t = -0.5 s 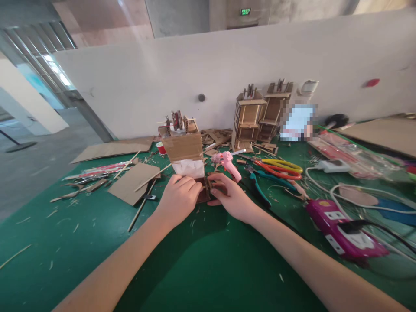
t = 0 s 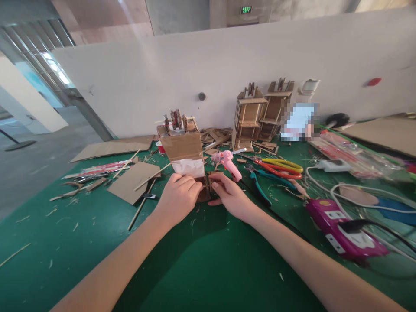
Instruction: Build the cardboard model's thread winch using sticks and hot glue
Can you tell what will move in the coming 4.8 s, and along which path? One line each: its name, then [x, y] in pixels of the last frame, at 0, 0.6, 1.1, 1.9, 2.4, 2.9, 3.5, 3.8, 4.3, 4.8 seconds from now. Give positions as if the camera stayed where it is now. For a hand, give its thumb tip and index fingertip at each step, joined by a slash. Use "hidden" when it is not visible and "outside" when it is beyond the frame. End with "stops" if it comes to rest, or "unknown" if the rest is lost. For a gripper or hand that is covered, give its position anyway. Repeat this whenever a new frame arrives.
pink hot glue gun: [226, 160] [226, 160] [226, 160] [226, 160] [226, 160] [228, 161] [252, 155] [240, 164] [228, 185] [225, 188]
left hand: [196, 187]/[195, 194] [198, 187]/[197, 193] [199, 187]/[197, 192] [198, 187]/[199, 190] [187, 184]/[193, 186] [188, 184]/[195, 184] [185, 182]/[190, 180] [184, 181]/[190, 179] [184, 191]/[193, 178] [192, 188]/[197, 179]
right hand: [211, 184]/[208, 180] [210, 192]/[207, 180] [212, 185]/[208, 180] [211, 187]/[208, 178] [237, 169]/[241, 160] [237, 176]/[234, 164] [236, 168]/[242, 164] [233, 167]/[232, 166] [222, 193]/[224, 205] [219, 198]/[226, 211]

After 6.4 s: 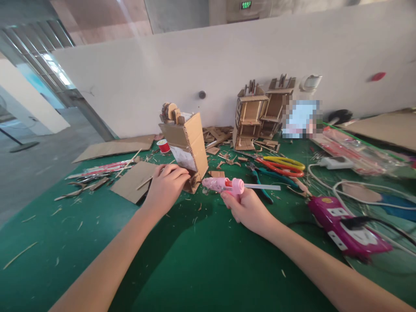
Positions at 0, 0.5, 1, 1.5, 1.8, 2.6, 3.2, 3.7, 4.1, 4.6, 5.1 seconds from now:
cardboard tower model with white label: [187, 146] [186, 146] [186, 146] [186, 146] [186, 146] [187, 146] [186, 146] [179, 151] stops
pink hot glue gun: [226, 185] [226, 185] [226, 185] [226, 185] [226, 185] [226, 184] [227, 184] [234, 181] [225, 197] [219, 204] [214, 202]
left hand: [185, 180]/[191, 178] [185, 180]/[190, 179] [187, 180]/[191, 177] [187, 180]/[190, 180] [187, 180]/[189, 180] [186, 181]/[192, 178] [187, 180]/[190, 179] [190, 182]/[196, 181] [192, 182]/[196, 183] [192, 184]/[194, 187] [193, 185]/[196, 186]
right hand: [222, 192]/[230, 207] [222, 192]/[226, 206] [222, 192]/[230, 205] [222, 192]/[227, 205] [222, 192]/[231, 206] [222, 191]/[231, 207] [223, 191]/[221, 201] [228, 186]/[229, 199] [222, 205]/[219, 191] [223, 214]/[217, 192] [224, 212]/[213, 191]

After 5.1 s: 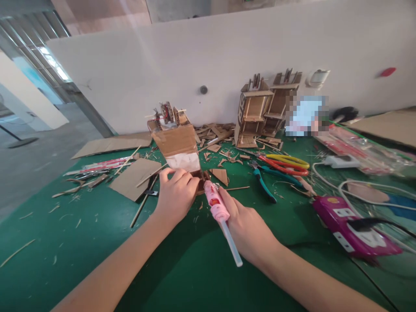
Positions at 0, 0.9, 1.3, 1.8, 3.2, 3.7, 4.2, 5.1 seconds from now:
pink hot glue gun: [216, 201] [215, 202] [215, 202] [216, 202] [225, 203] [233, 182] stops
left hand: [194, 183]/[197, 184] [194, 183]/[197, 185] [194, 184]/[195, 187] [193, 184]/[195, 187] [189, 181]/[191, 185] stops
right hand: [226, 211]/[214, 189] [227, 213]/[216, 189] [224, 212]/[216, 188] [225, 213]/[216, 188] [226, 211]/[224, 187] [230, 187]/[228, 205] [227, 187]/[233, 204] [227, 189]/[234, 206]

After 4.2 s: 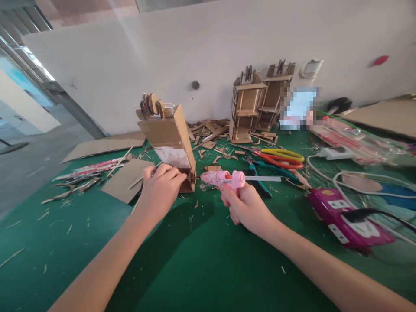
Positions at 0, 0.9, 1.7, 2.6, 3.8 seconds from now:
pink hot glue gun: [225, 179] [226, 181] [225, 181] [225, 182] [227, 191]
right hand: [221, 185]/[228, 202] [221, 186]/[228, 203] [221, 188]/[229, 204] [220, 189]/[229, 204] [221, 199]/[218, 193]

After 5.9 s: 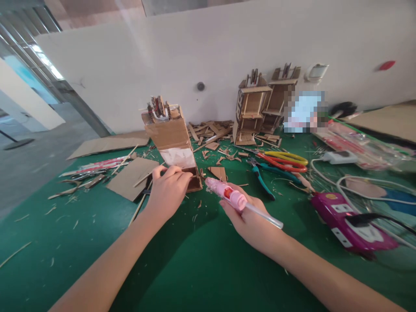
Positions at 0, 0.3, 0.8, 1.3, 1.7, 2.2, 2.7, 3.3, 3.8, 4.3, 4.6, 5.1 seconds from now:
pink hot glue gun: [227, 193] [227, 194] [226, 194] [225, 194] [226, 194] [226, 195] [227, 195] [227, 194] [237, 171] [230, 157] [229, 160] [220, 155]
left hand: [185, 178]/[191, 179] [185, 179]/[191, 180] [187, 178]/[191, 177] [186, 178]/[191, 178] [185, 179]/[191, 179] [186, 179]/[191, 180] [189, 179]/[191, 178] [185, 179]/[191, 178] [200, 184]/[197, 166] [202, 180]/[202, 169] [201, 180]/[202, 169] [197, 177]/[196, 170]
right hand: [223, 202]/[220, 186] [224, 202]/[220, 188] [223, 203]/[220, 188] [222, 203]/[219, 188] [222, 204]/[221, 185] [223, 205]/[219, 188] [224, 204]/[220, 188] [224, 203]/[220, 189] [232, 176]/[227, 171] [226, 160]/[221, 154] [225, 164]/[219, 159] [216, 159]/[212, 156]

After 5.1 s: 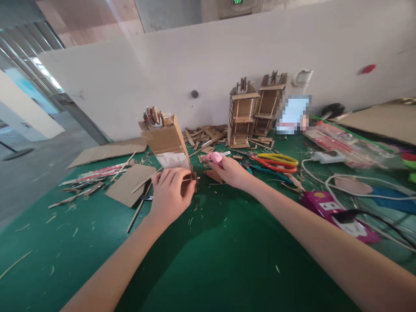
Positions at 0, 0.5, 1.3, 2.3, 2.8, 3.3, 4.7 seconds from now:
left hand: [191, 181]/[190, 175] [182, 178]/[182, 183] [190, 187]/[193, 176] [191, 183]/[194, 177] [190, 183]/[195, 177] [190, 184]/[193, 177] [188, 182]/[192, 181]
right hand: [210, 163]/[207, 161] [210, 162]/[216, 160] [202, 184]/[198, 180] [201, 190]/[194, 189] [201, 193]/[195, 195] [201, 192]/[194, 191] [205, 187]/[200, 184]

